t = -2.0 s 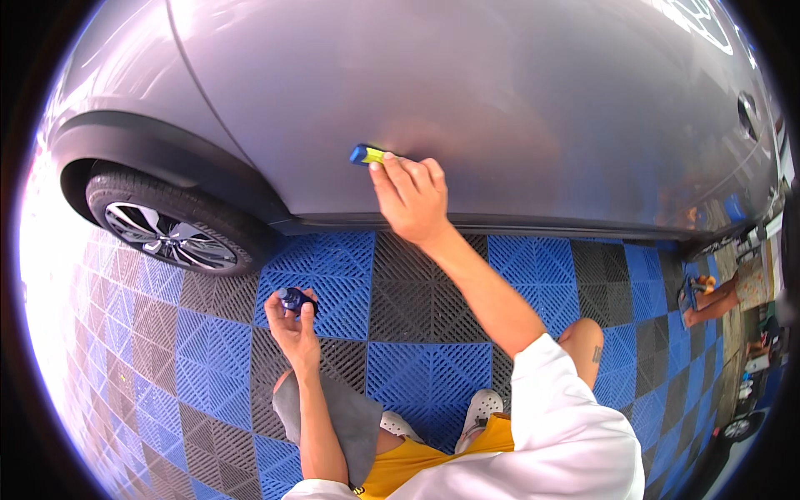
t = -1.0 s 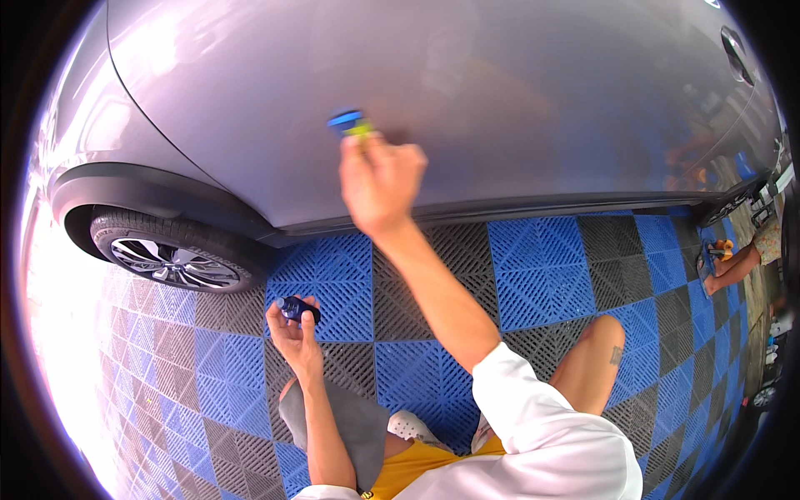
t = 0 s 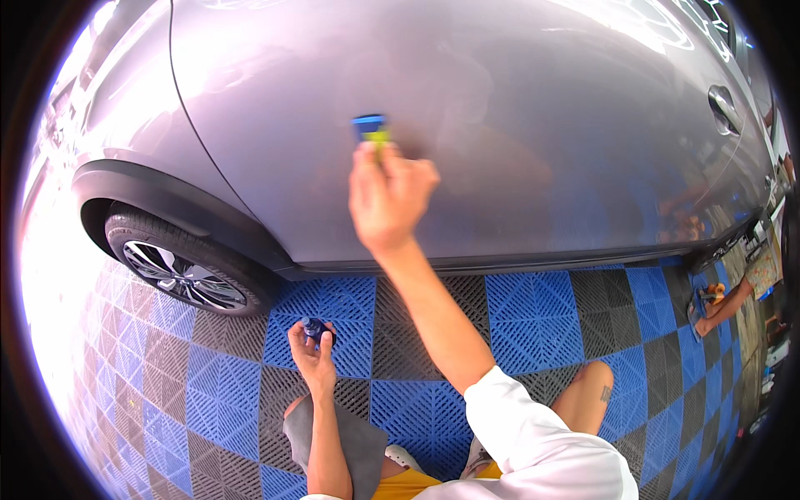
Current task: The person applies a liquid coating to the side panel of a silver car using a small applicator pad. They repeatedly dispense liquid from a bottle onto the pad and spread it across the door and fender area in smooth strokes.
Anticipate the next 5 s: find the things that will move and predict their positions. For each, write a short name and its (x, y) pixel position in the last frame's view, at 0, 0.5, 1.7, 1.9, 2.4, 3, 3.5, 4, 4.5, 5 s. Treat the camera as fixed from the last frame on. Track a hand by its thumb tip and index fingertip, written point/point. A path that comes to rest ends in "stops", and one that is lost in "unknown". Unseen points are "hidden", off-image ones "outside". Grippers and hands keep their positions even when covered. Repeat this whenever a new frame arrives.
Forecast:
blue and yellow applicator pad: (374, 136) (458, 80) (352, 17) (194, 71) (322, 74) (335, 149) (408, 202) (322, 216) (275, 223) (215, 136)
small dark blue coating bottle: (316, 331) (313, 335) (318, 328) (319, 324) (310, 329) (299, 336) (295, 340) (290, 341) (301, 333) (305, 325)
left hand: (328, 332)/(307, 322) (324, 335)/(305, 326) (329, 330)/(309, 322) (331, 324)/(311, 317) (323, 330)/(301, 323) (313, 337)/(290, 330) (308, 340)/(285, 334) (303, 342)/(282, 336) (314, 333)/(292, 328) (319, 324)/(297, 320)
right hand: (361, 160)/(365, 147) (436, 105)/(446, 84) (348, 45)/(344, 24) (198, 96)/(194, 76) (302, 104)/(301, 90) (318, 168)/(319, 165) (389, 203)/(396, 202) (317, 225)/(319, 225) (279, 237)/(272, 226) (237, 160)/(234, 150)

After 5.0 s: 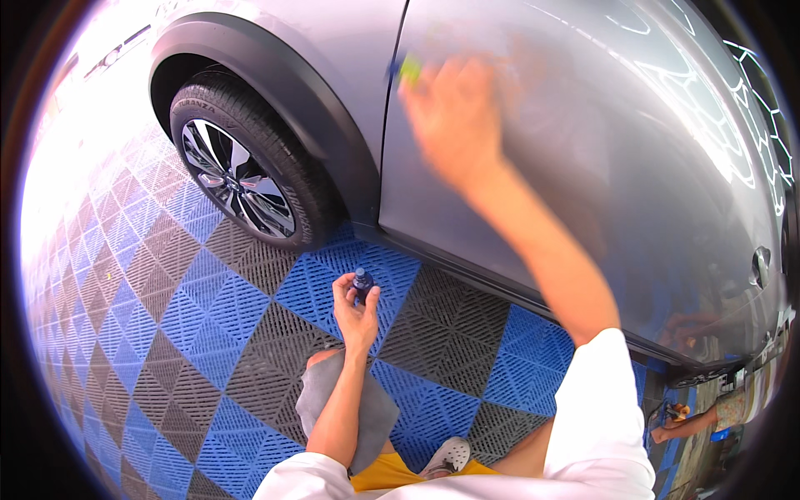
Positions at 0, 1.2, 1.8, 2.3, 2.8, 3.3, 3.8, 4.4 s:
blue and yellow applicator pad: (410, 70) hidden (612, 66) (594, 95) (543, 218) (551, 251) (598, 204) (678, 176)
right hand: (421, 106)/(421, 95) (556, 93)/(552, 79) (596, 96)/(589, 75) (594, 134)/(586, 114) (554, 235)/(549, 220) (555, 259)/(552, 250) (592, 229)/(595, 224) (667, 198)/(668, 192)

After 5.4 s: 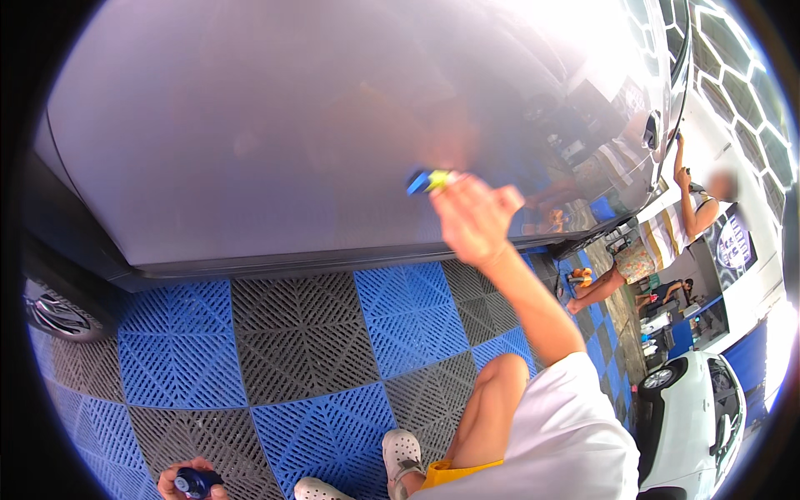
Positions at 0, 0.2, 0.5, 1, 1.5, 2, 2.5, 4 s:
blue and yellow applicator pad: (436, 182) (407, 219) (399, 326) (344, 353) (341, 355) (320, 386) (320, 382) (528, 141)
small dark blue coating bottle: (198, 482) (209, 482) (212, 458) (227, 423) (276, 362) (299, 376) (313, 394) outside
left hand: (216, 483)/(174, 466) (227, 481)/(183, 466) (232, 457)/(192, 437) (256, 431)/(209, 410) (293, 385)/(263, 341) (289, 405)/(292, 359) (303, 420)/(309, 379) unknown
right hand: (443, 193)/(442, 188) (418, 236)/(418, 232) (395, 335)/(399, 320) (354, 345)/(343, 336) (352, 345)/(331, 335) (329, 374)/(305, 368) (332, 371)/(311, 361) (519, 156)/(535, 145)

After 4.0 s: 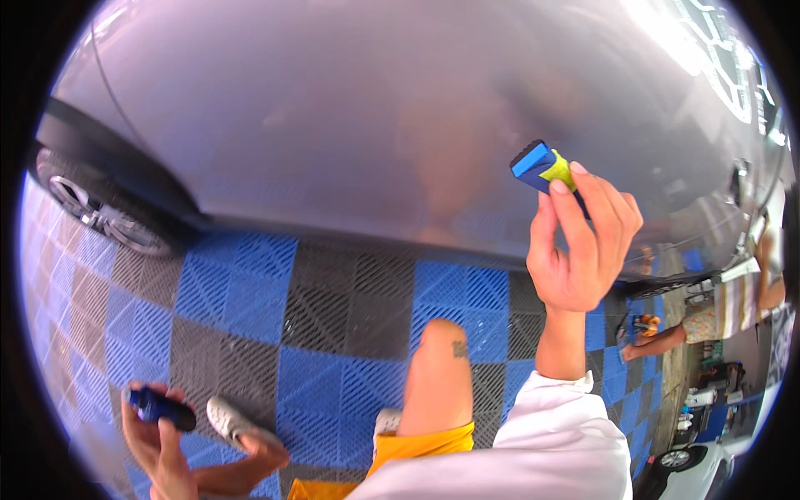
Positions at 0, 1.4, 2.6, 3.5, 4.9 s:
blue and yellow applicator pad: (552, 172) (436, 235) (298, 219) (203, 174) (519, 207)
small dark blue coating bottle: (165, 410) (152, 436) (147, 462) (144, 467) (144, 446)
left hand: (160, 417)/(134, 378) (159, 441)/(136, 409) (156, 473)/(129, 441) (147, 476)/(123, 443) (145, 454)/(119, 417)
right hand: (545, 188)/(553, 179) (437, 245)/(435, 240) (306, 237)/(299, 223) (210, 191)/(204, 181) (518, 214)/(510, 211)

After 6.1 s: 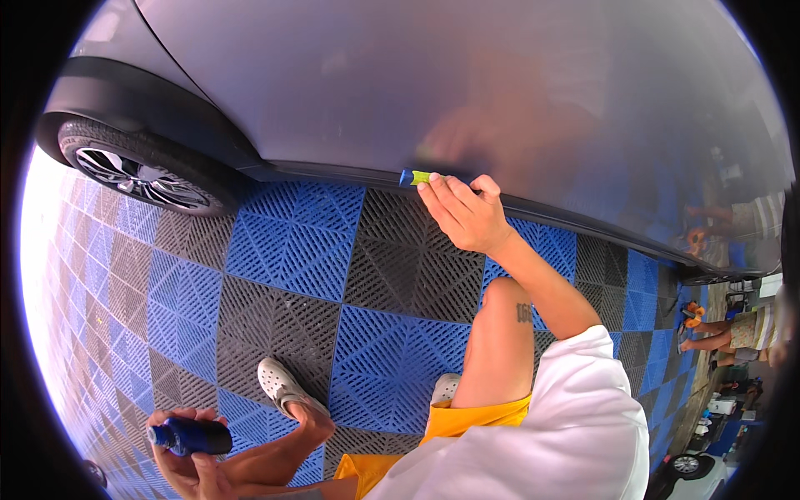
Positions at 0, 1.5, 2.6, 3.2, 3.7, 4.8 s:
blue and yellow applicator pad: (425, 180) (572, 154) (556, 204) (565, 200) (428, 150) (355, 111)
small dark blue coating bottle: (194, 436) hidden (194, 430) (189, 428) (181, 443) (185, 474)
right hand: (437, 195)/(428, 182) (552, 183)/(550, 173) (568, 218)/(566, 209) (564, 214)/(564, 207) (442, 171)/(431, 160) (367, 151)/(365, 138)

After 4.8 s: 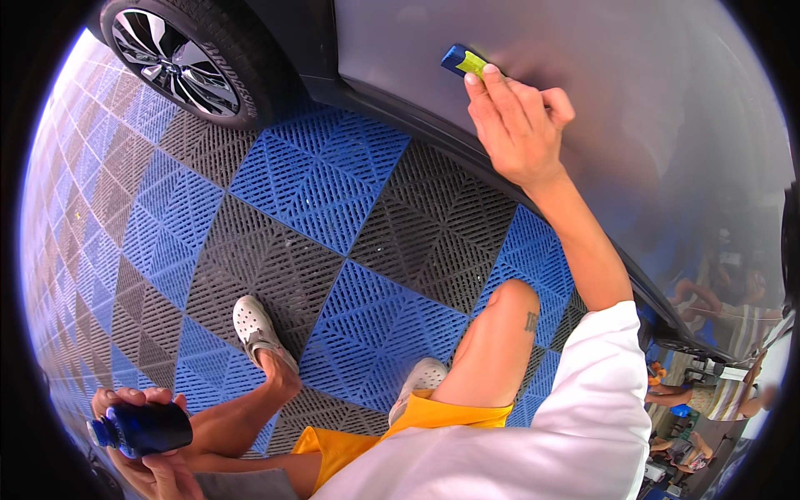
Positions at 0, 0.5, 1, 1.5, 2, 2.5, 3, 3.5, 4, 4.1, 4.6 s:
blue and yellow applicator pad: (472, 65) (407, 102) (365, 50) (365, 36) (378, 86) (437, 170) (354, 284) (355, 291) (373, 262) (394, 207) (375, 28)
small dark blue coating bottle: (144, 429) (143, 421) (148, 430) (147, 430) (139, 409) (188, 278) (279, 270) (319, 288) (263, 279) (240, 268) (190, 256)
left hand: (141, 449)/(106, 376) (141, 446)/(105, 372) (148, 454)/(109, 377) (146, 454)/(108, 379) (157, 428)/(121, 367) (212, 300)/(181, 258) (282, 294)/(277, 247) (312, 313)/(328, 273) (286, 305)/(261, 248) (268, 294)/(238, 238) (217, 275)/(179, 223)
right hand: (467, 108)/(472, 95) (414, 116)/(419, 108) (383, 79)/(392, 75) (369, 77)/(377, 68) (387, 110)/(383, 94) (436, 186)/(439, 163) (368, 279)/(344, 263) (369, 288)/(348, 269) (387, 257)/(373, 233) (399, 215)/(387, 189) (374, 75)/(378, 63)

